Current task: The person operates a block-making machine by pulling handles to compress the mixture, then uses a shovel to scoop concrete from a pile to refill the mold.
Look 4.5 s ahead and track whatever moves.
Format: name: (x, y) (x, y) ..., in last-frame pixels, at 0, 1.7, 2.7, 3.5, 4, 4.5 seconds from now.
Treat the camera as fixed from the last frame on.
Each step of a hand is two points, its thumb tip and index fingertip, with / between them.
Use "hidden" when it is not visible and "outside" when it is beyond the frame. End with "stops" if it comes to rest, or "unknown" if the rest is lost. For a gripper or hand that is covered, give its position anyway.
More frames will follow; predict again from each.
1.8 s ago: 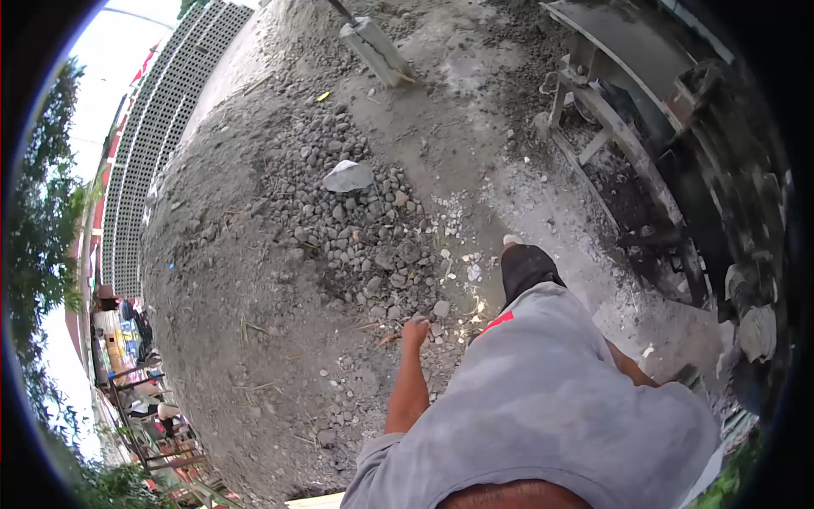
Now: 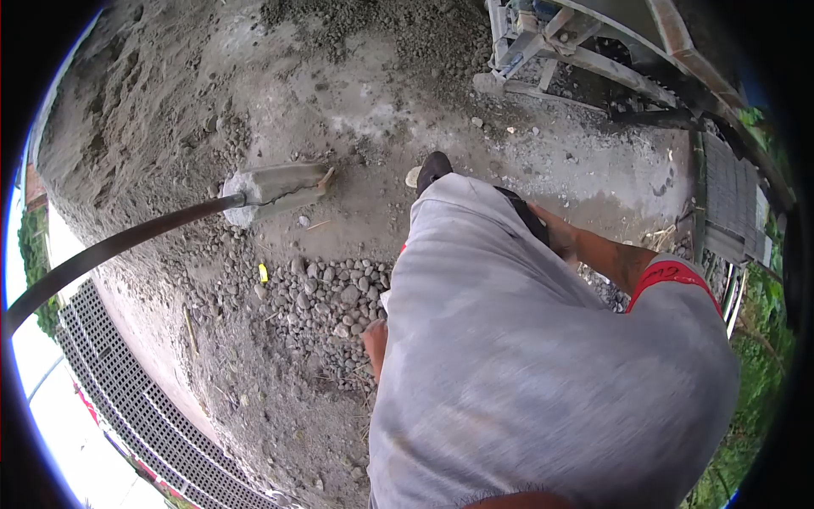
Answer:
left hand: (381, 323)/(374, 318) (352, 291)/(352, 290) (396, 268)/(391, 263) (547, 220)/(536, 217) (687, 217)/(682, 212) (735, 201)/(731, 197)
right hand: (530, 201)/(508, 234) (455, 141)/(465, 154) (520, 138)/(525, 138) (670, 251)/(666, 250) (691, 282)/(686, 281) (703, 277)/(703, 280)

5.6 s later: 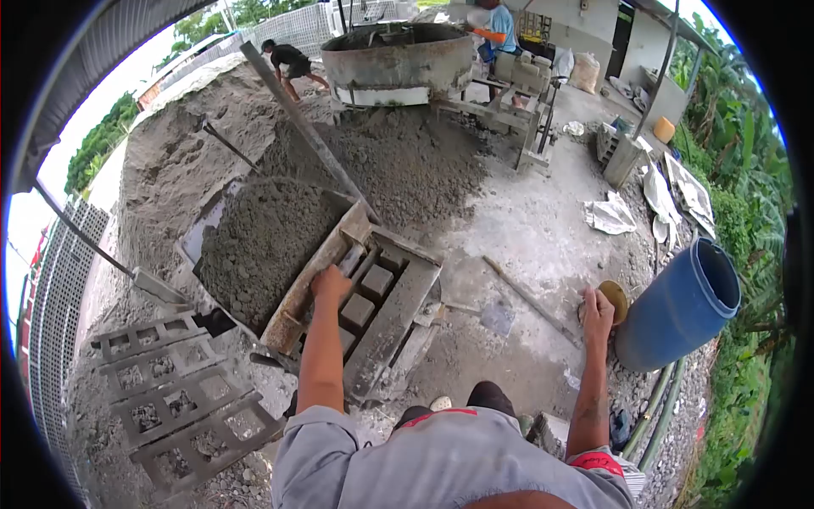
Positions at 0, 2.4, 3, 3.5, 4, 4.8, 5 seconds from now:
metal feed box with handle: (277, 255) hidden hidden (275, 250) (277, 253) (301, 267) (324, 289)

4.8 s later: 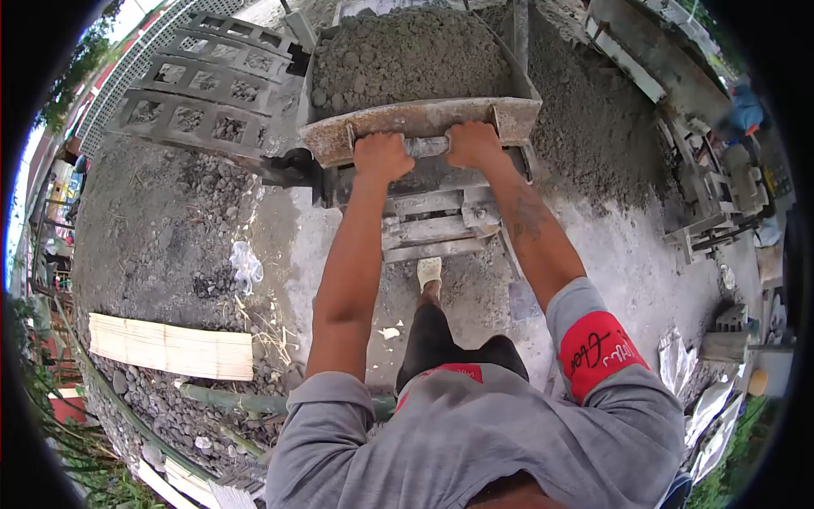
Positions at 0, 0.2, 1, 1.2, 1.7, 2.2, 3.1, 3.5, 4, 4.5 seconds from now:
metal feed box with handle: (415, 70) (414, 92) (405, 36) (408, 46) (413, 89) (406, 35) (414, 96) (415, 90) (406, 26) (406, 52)
left hand: (399, 158)/(395, 147) (404, 199)/(402, 180) (390, 90)/(383, 84) (394, 113)/(386, 107) (407, 197)/(404, 178) (389, 92)/(387, 83) (409, 206)/(407, 185) (405, 199)/(404, 180) (391, 85)/(389, 77) (394, 134)/(390, 125)
right hand: (456, 152)/(458, 141) (461, 197)/(462, 183) (430, 90)/(429, 81) (439, 109)/(437, 95) (455, 191)/(452, 175) (430, 86)/(422, 76) (462, 198)/(448, 187) (453, 200)/(451, 181) (431, 81)/(425, 71) (441, 128)/(432, 116)

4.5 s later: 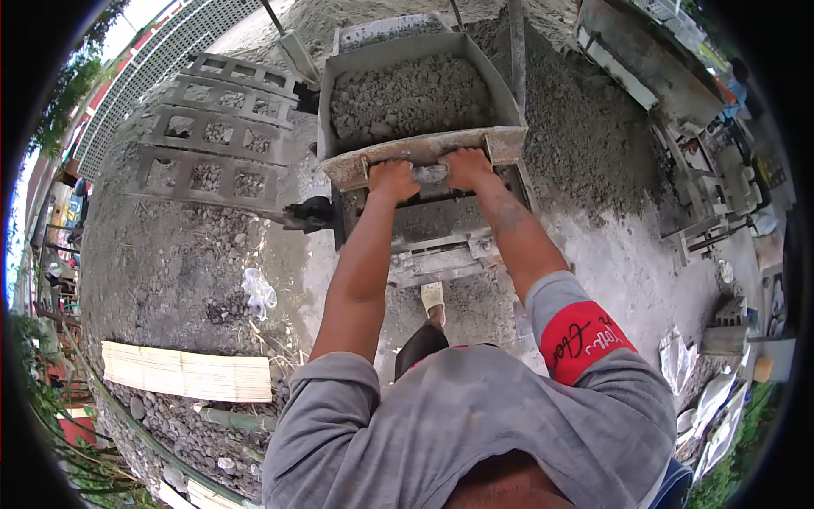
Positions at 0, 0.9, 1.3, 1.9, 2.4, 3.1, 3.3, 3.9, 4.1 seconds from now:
metal feed box with handle: (415, 102) (416, 118) (407, 62) (426, 138) (434, 139) (439, 147) (433, 147) (413, 96) (406, 61)
left hand: (408, 186)/(403, 175) (414, 191)/(412, 174) (398, 126)/(395, 118) (413, 228)/(409, 211) (416, 237)/(411, 218) (415, 231)/(410, 220) (417, 234)/(413, 222) (410, 170)/(407, 152) (400, 123)/(395, 115)
right hand: (451, 178)/(442, 165) (451, 186)/(447, 174) (432, 119)/(425, 109) (462, 219)/(453, 203) (471, 260)/(473, 232) (545, 331)/(553, 312) (484, 264)/(483, 239) (447, 160)/(444, 150) (437, 116)/(436, 110)

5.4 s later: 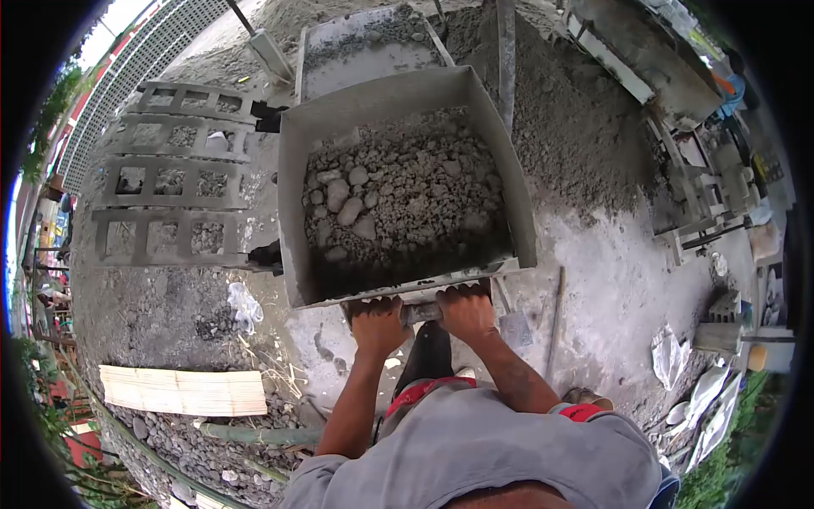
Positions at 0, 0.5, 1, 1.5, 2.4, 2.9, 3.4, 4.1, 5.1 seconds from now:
metal feed box with handle: (402, 191) (381, 99) (370, 53) (373, 91) (417, 176) (406, 177) (391, 185) (371, 78) (393, 195)
left hand: (402, 313)/(398, 291) (369, 180)/(368, 160) (358, 106)/(358, 94) (368, 178)/(366, 166) (387, 283)/(385, 254) (384, 278)/(383, 252) (395, 290)/(391, 272) (365, 151)/(361, 143) (395, 302)/(394, 284)
right hand: (448, 300)/(446, 290) (415, 171)/(412, 158) (397, 97)/(392, 88) (416, 170)/(414, 158) (518, 319)/(523, 303) (463, 316)/(465, 291) (436, 292)/(435, 277) (404, 141)/(403, 133) (426, 301)/(421, 286)

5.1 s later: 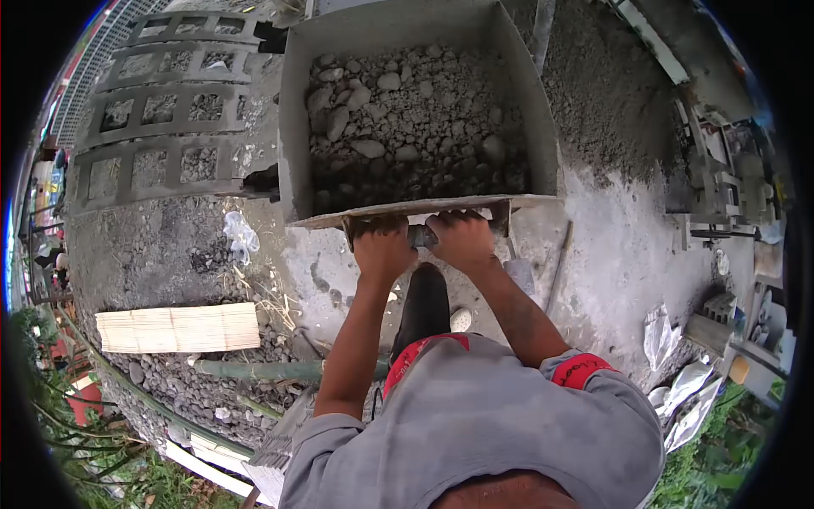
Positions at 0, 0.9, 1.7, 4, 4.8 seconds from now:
metal feed box with handle: (413, 117) outside outside stops
hinged metal grid press lid: (163, 108) (163, 108) (168, 93) hidden (191, 64)
left hand: (404, 236)/(405, 216) (357, 25)/(355, 8) (86, 227)/(94, 214) unknown
right hand: (437, 237)/(434, 220) outside (578, 208)/(595, 184) unknown

